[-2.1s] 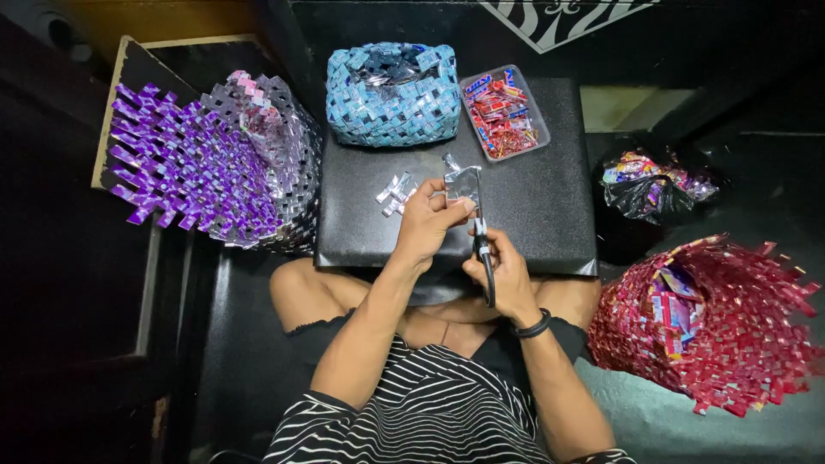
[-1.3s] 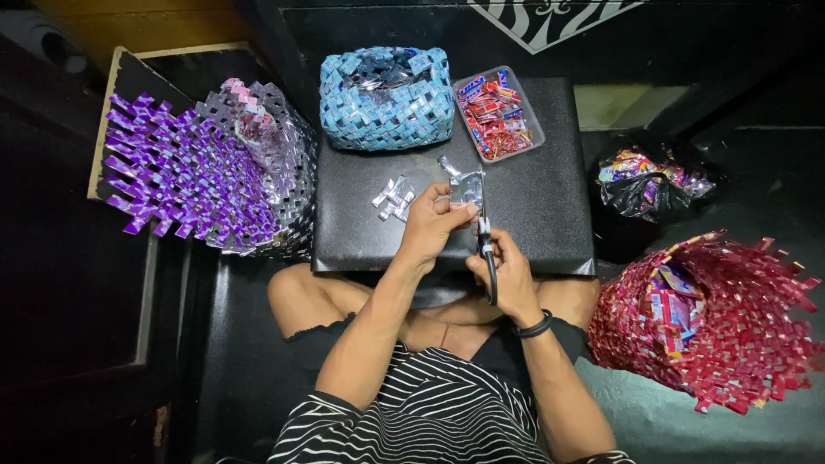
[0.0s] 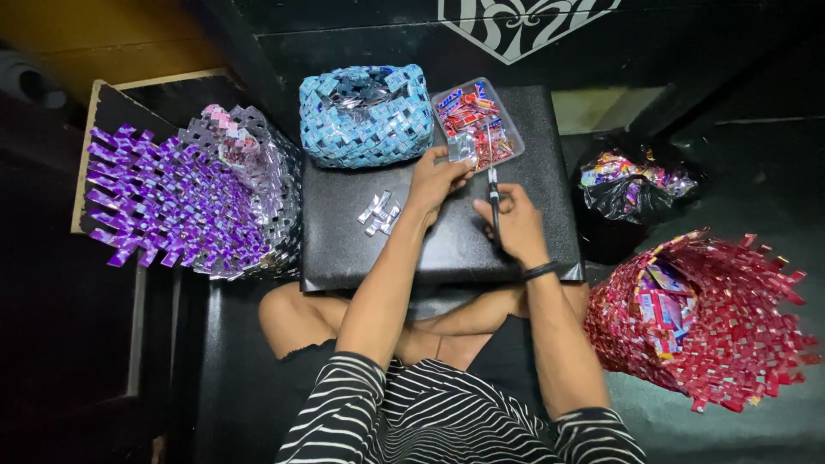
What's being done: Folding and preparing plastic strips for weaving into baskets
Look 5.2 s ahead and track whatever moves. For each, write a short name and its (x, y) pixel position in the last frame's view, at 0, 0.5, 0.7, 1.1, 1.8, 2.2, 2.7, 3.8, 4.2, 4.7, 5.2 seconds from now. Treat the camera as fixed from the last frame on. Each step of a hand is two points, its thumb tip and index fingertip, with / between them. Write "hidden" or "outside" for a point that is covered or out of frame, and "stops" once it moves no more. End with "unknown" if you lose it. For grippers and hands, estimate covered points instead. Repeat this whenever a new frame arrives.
black-handled scissors: (494, 198) (483, 224) (476, 231) stops
silver plastic wrapper piece: (462, 151) (447, 174) (454, 188) (453, 212) (458, 210) (457, 214) (454, 217) (456, 223) (459, 228) (459, 224) (455, 219)
left hand: (470, 163)/(455, 153) (458, 194)/(446, 176) (462, 213)/(449, 190) (460, 228)/(455, 205) (454, 220)/(449, 213) (456, 230)/(453, 217) (456, 226)/(454, 221) (461, 236)/(444, 246) (465, 242)/(446, 247) (462, 237)/(461, 229) (464, 234)/(449, 234)
right hand: (476, 205)/(496, 193) (497, 244)/(499, 225) (488, 216)/(490, 205) (468, 214)/(475, 212) (472, 213)/(477, 210) (476, 213)/(476, 210) (464, 224)/(468, 220) (468, 232)/(462, 238) (468, 238)/(473, 244) (471, 235)/(476, 235) (465, 229)/(471, 228)

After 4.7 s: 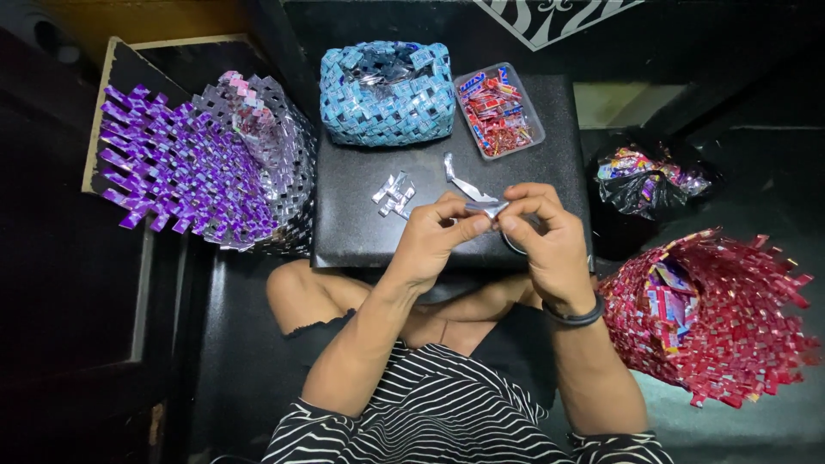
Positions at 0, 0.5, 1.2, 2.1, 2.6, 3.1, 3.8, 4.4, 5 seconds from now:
left hand: (492, 222)/(488, 215) (493, 219)/(477, 219) (469, 200)/(470, 215) (488, 223)/(478, 224) (488, 225)/(473, 228) (497, 233)/(481, 232) (498, 227)/(486, 233) stops

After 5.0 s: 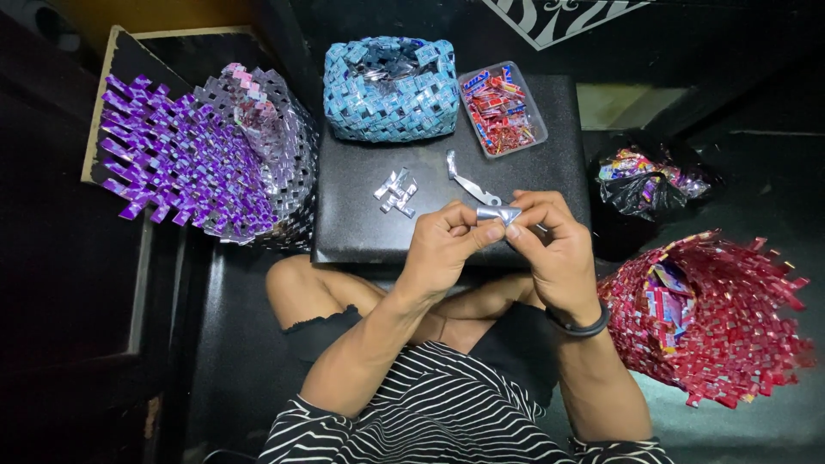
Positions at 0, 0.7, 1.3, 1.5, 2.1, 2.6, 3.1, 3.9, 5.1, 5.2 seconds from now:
silver plastic wrapper piece: (498, 215) (500, 212) (513, 241) (514, 243) (491, 275) (493, 234) (488, 257) (484, 257) (489, 264) (490, 271)
left hand: (505, 231)/(495, 233) (506, 226)/(489, 239) (508, 250)/(502, 216) (507, 246)/(505, 223) (479, 253)/(469, 267) (474, 235)/(478, 231) (471, 241)/(479, 242) (473, 247)/(481, 232) (485, 255)/(484, 251) (483, 256)/(480, 253)
right hand: (506, 226)/(512, 230) (509, 225)/(514, 218) (527, 234)/(524, 236) (516, 236)/(512, 238) (512, 270)/(512, 272) (510, 248)/(513, 210) (508, 263)/(503, 243) (500, 266)/(502, 258) (505, 269)/(499, 255) (511, 268)/(503, 258)

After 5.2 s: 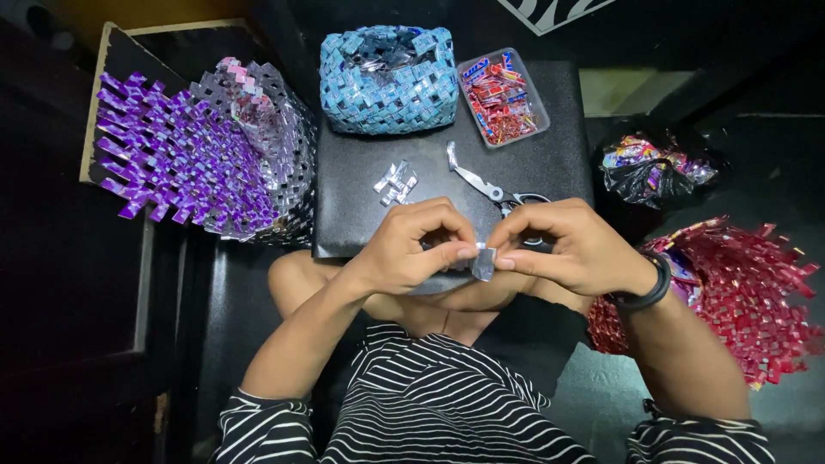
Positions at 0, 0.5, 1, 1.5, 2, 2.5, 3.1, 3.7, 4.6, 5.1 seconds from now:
silver plastic wrapper piece: (482, 262) (479, 272) (482, 275) (487, 276) (483, 269) (482, 269) (483, 275) (485, 282) (480, 264) (484, 268)
left hand: (474, 247)/(472, 244) (476, 258)/(472, 257) (476, 273)/(460, 254) (480, 272)/(481, 266) (473, 264)/(472, 265) (476, 255)/(478, 259) (479, 267)/(474, 272) (483, 273)/(479, 275) (478, 257)/(473, 260) (474, 264)/(464, 267)
right hand: (504, 259)/(495, 248) (500, 263)/(496, 267) (506, 272)/(516, 273) (506, 275)/(511, 269) (507, 268)/(511, 268) (498, 271)/(492, 244) (499, 268)/(501, 261) (489, 269)/(505, 272) (501, 255)/(501, 254) (507, 262)/(507, 265)

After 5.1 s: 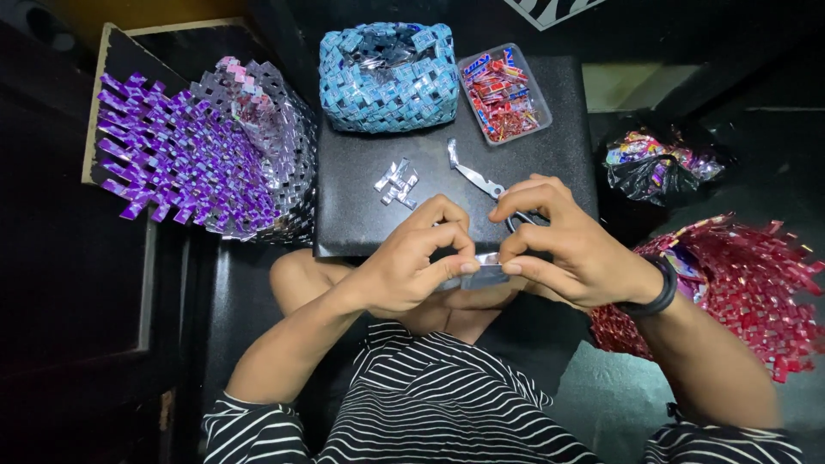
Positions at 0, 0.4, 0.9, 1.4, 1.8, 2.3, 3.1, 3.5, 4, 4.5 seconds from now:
silver plastic wrapper piece: (485, 268) (481, 262) (500, 267) (482, 238) (473, 253) (489, 259) (484, 276) (484, 275) (485, 256) (482, 269)
left hand: (475, 264)/(465, 266) (483, 245)/(470, 247) (490, 267)/(496, 253) (472, 233)/(478, 230) (473, 252)/(477, 218) (465, 255)/(478, 236) (468, 264)/(466, 270) (461, 283)/(459, 271) (469, 251)/(478, 238) (484, 278)/(478, 256)
right hand: (508, 261)/(508, 265) (489, 254)/(486, 246) (507, 257)/(494, 256) (492, 243)/(490, 214) (491, 249)/(485, 230) (509, 255)/(497, 232) (509, 274)/(508, 276) (512, 286)/(511, 275) (514, 255)/(509, 247) (507, 278)/(509, 272)

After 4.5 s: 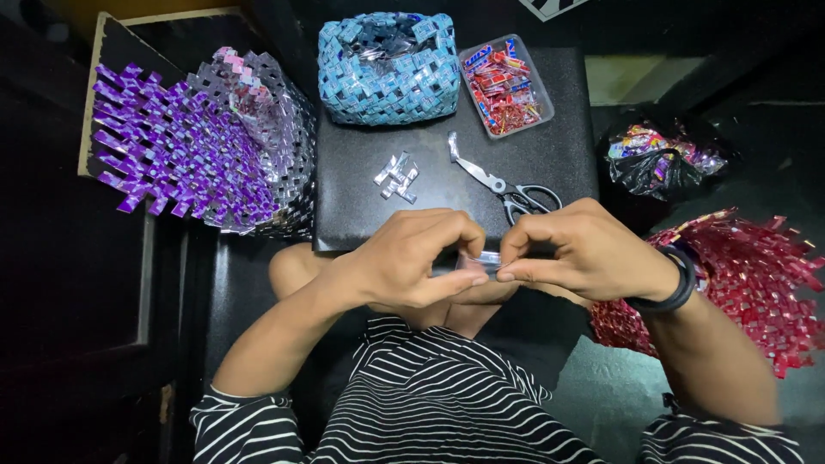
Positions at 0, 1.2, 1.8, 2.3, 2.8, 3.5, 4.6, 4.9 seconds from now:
silver plastic wrapper piece: (482, 266) (487, 269) (479, 256) (483, 252) (480, 207) (476, 207) (478, 211) (474, 215)
left hand: (484, 275)/(479, 252) (478, 267)/(476, 270) (472, 250)/(465, 252) (470, 246)/(461, 249) (457, 207)/(461, 197) (462, 211)/(463, 201) (462, 211)/(464, 209) (467, 212)/(470, 212)
right hand: (508, 275)/(510, 269) (508, 271)/(513, 273) (492, 248)/(489, 244) (505, 242)/(503, 247) (493, 217)/(496, 188) (488, 210)/(489, 200) (497, 209)/(490, 206) (484, 211)/(480, 207)

